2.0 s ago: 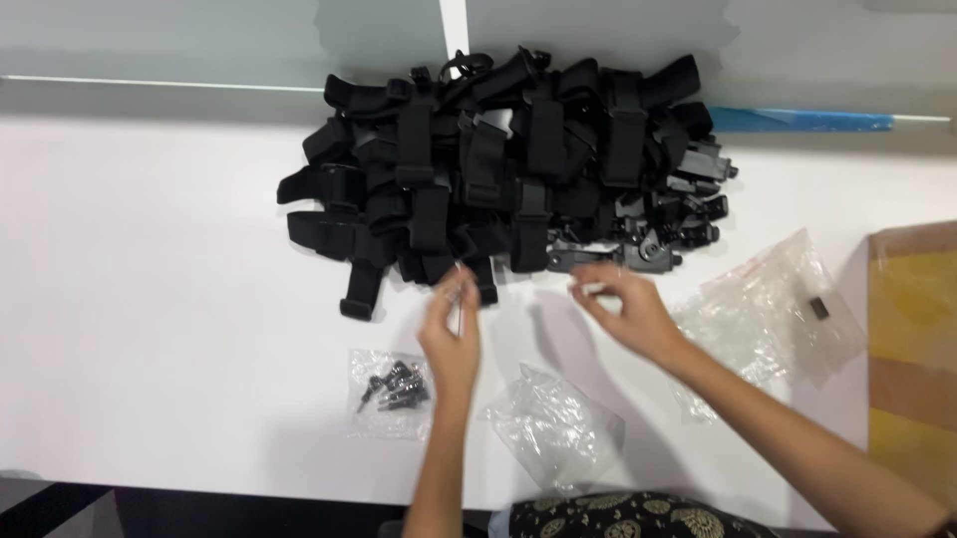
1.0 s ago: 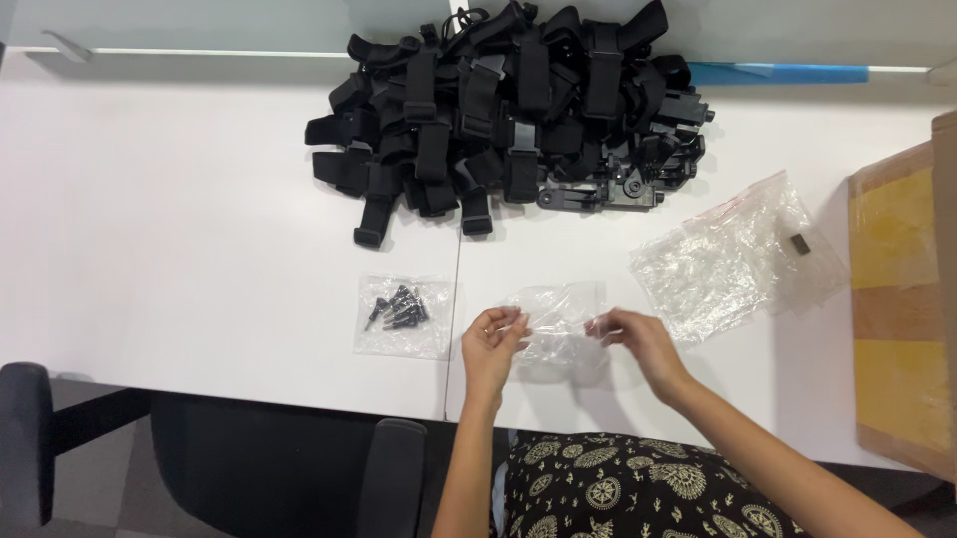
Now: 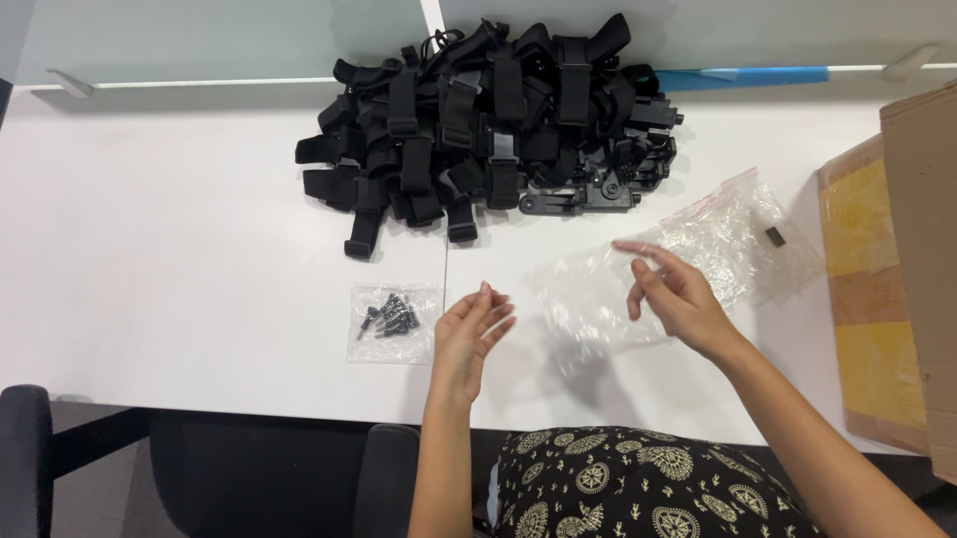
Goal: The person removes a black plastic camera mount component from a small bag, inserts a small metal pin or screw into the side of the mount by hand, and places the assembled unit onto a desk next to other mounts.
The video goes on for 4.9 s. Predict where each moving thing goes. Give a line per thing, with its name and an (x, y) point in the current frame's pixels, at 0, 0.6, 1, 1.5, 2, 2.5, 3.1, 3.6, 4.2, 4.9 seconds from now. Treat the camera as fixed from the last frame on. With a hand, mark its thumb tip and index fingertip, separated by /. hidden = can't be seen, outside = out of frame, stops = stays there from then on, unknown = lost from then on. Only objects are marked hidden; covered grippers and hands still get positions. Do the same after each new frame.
clear plastic zip bag: (594, 306) (613, 275) (601, 301) (582, 298) (566, 319) (567, 320) (607, 323) (704, 284) (709, 275) (694, 251)
left hand: (489, 286)/(502, 297) (548, 332)/(534, 315) (540, 279)/(545, 279) (501, 280)/(520, 289) (496, 277)/(506, 291) (492, 291)/(503, 306) (566, 301)/(566, 307) (621, 307)/(609, 299) (590, 330)/(587, 326) (660, 306)/(649, 255)
right hand: (637, 264)/(617, 248) (667, 240)/(651, 213) (642, 264)/(623, 235) (616, 284)/(601, 285) (610, 285)/(592, 274) (600, 295)/(588, 267) (673, 278)/(647, 270) (734, 266)/(726, 233) (672, 265)/(684, 227) (673, 270)/(681, 233)

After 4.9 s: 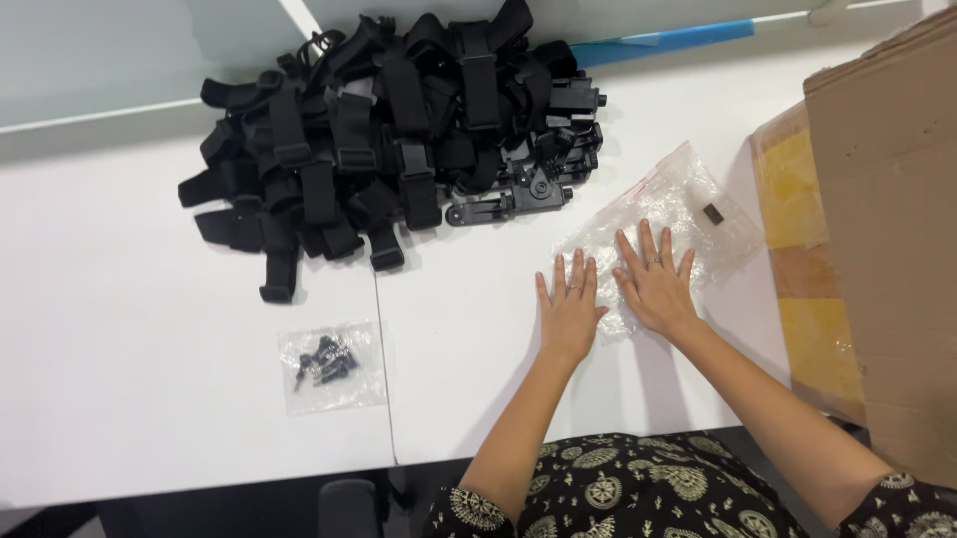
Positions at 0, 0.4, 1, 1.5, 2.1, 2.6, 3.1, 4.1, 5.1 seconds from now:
clear plastic zip bag: hidden hidden hidden outside outside (956, 67) outside outside (581, 266)
black head strap mount: hidden hidden hidden outside outside (929, 74) outside outside (579, 274)
left hand: (607, 309)/(590, 258) (602, 312)/(602, 258) (564, 296)/(565, 256) (862, 197)/(822, 159) outside (946, 107)/(935, 97) outside outside/(935, 176) (553, 295)/(548, 286)
right hand: (616, 271)/(619, 232) (604, 265)/(607, 224) (700, 352)/(684, 281) outside outside outside outside outside (587, 253)/(582, 235)

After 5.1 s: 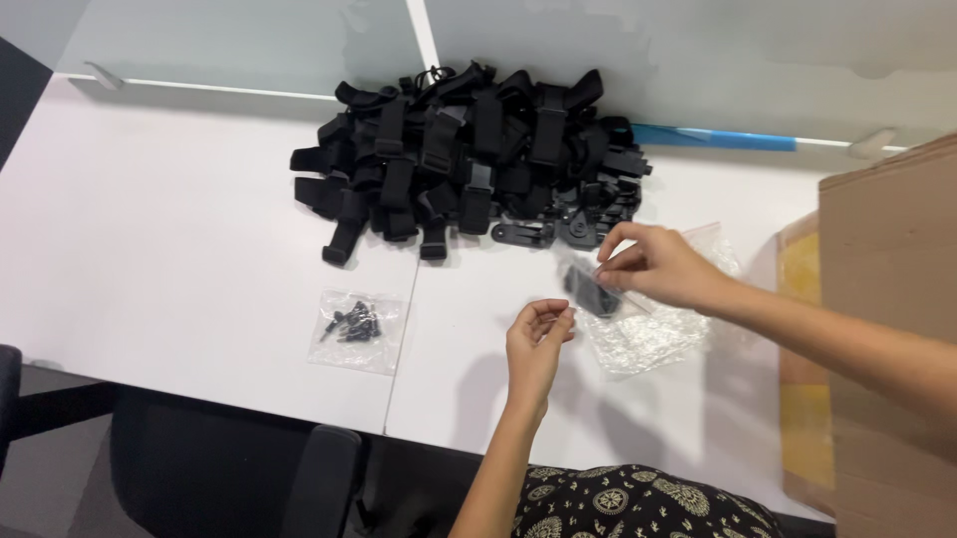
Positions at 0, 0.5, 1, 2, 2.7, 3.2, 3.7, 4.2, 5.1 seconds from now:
clear plastic zip bag: (595, 284) (489, 306) (506, 310) (514, 314) (522, 319) (540, 322) (536, 341) (488, 346) (489, 348)
black head strap mount: (592, 290) (494, 302) (506, 306) (518, 314) (530, 316) (535, 319) (528, 337) (547, 319) (585, 310)
left hand: (568, 309)/(567, 304) (508, 318)/(515, 322) (523, 327)/(529, 327) (529, 333)/(527, 333) (521, 334)/(517, 336) (494, 337)/(490, 331) (502, 325)/(512, 336) (465, 333)/(470, 340) (534, 314)/(549, 316)
right hand: (605, 278)/(605, 263) (519, 321)/(542, 313) (536, 329)/(559, 327) (542, 327)/(545, 320) (548, 333)/(533, 325) (564, 329)/(552, 322) (550, 352)/(549, 346) (603, 309)/(583, 311) (632, 287)/(609, 295)

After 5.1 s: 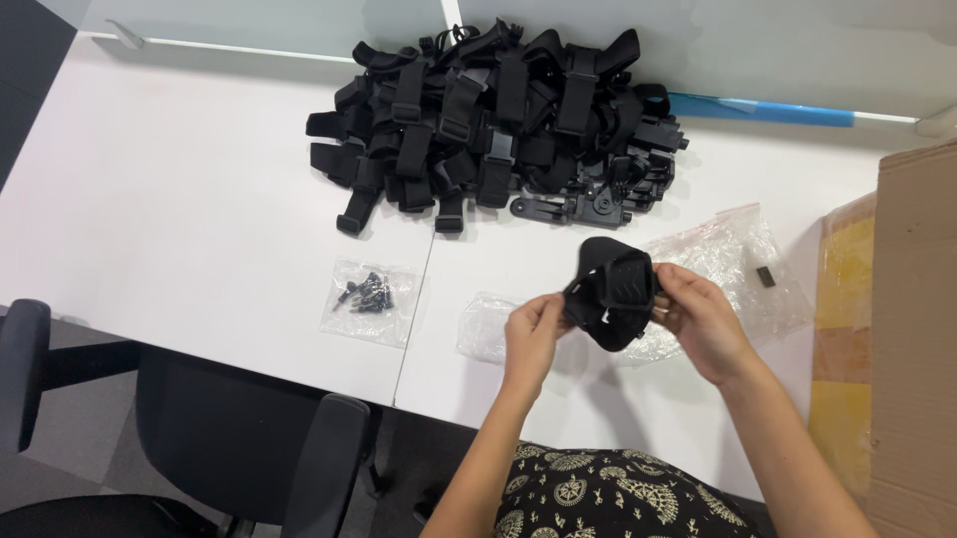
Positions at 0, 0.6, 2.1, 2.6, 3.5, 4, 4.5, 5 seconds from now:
clear plastic zip bag: (493, 329) (493, 329) (493, 329) (493, 329) (493, 329) (493, 329) (548, 333) (552, 318)
black head strap mount: (612, 293) (591, 310) (574, 262) (428, 71) stops
left hand: (557, 295)/(573, 298) (553, 276)/(580, 300) (567, 253)/(559, 255) (443, 66)/(421, 56) (486, 305)/(471, 281) (528, 332)/(511, 299) (509, 303)/(501, 311) (496, 298)/(498, 294)
right hand: (664, 271)/(639, 279) (585, 321)/(592, 312) (603, 252)/(589, 262) (656, 225)/(669, 204) (618, 257)/(622, 235) (549, 355)/(524, 321) (581, 328)/(564, 309) (578, 309)/(579, 281)

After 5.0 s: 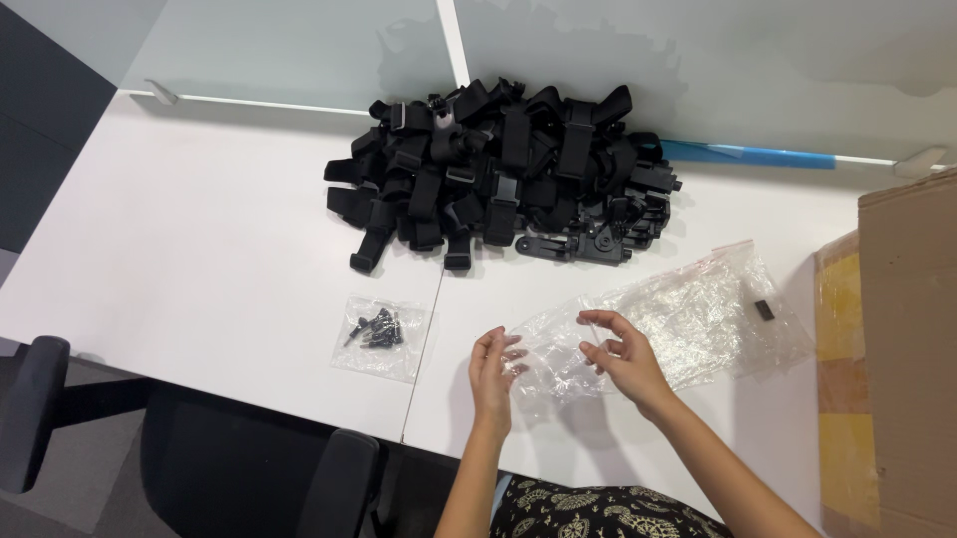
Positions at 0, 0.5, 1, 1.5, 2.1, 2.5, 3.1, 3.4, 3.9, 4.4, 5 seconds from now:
clear plastic zip bag: (556, 356) (562, 358) (570, 333) (589, 384) (650, 357) (716, 322) (684, 331) stops
left hand: (501, 337)/(503, 333) (482, 327)/(502, 334) (515, 322)/(507, 328) (571, 319)/(567, 320) (599, 322)/(597, 330) (684, 287)/(679, 293) (662, 340)/(652, 295) (656, 352)/(644, 305) (665, 371)/(643, 309) (665, 378)/(642, 308) (684, 345)/(653, 281)
right hand: (581, 347)/(581, 320) (592, 339)/(588, 306) (604, 326)/(605, 291) (619, 346)/(617, 323) (691, 340)/(680, 338) (785, 296)/(807, 282) (681, 308)/(700, 280) (670, 311)/(693, 280) (670, 317)/(701, 286) (667, 314)/(698, 283) (721, 314)/(752, 274)

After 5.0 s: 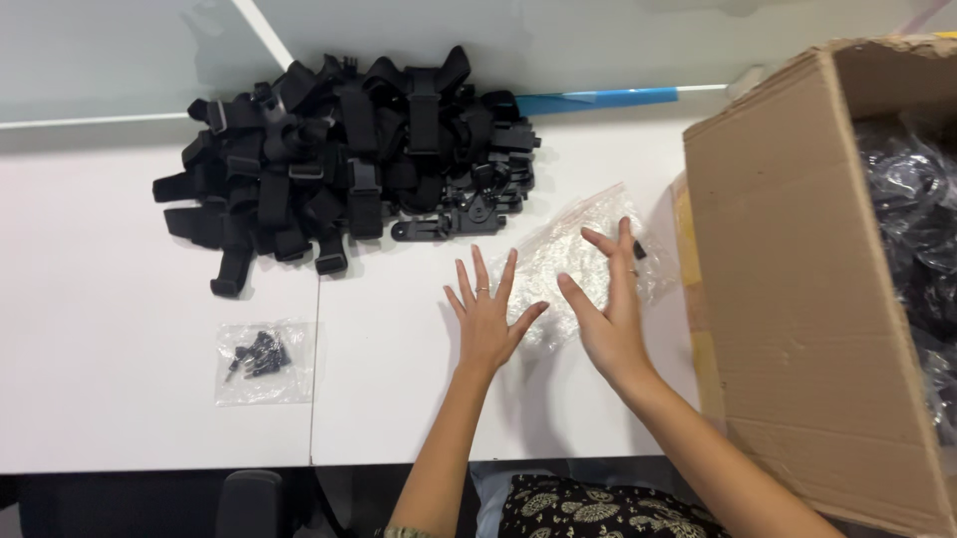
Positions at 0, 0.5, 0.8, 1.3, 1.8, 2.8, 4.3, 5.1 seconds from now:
clear bag containing black strap: hidden outside outside outside outside outside (481, 378) (443, 363)
left hand: (552, 308)/(515, 251) (885, 351)/(852, 261) outside outside outside outside (502, 342)/(508, 339) (458, 360)/(463, 355)
right hand: (564, 278)/(585, 232) outside outside outside outside outside (508, 381)/(510, 342) (460, 364)/(464, 342)

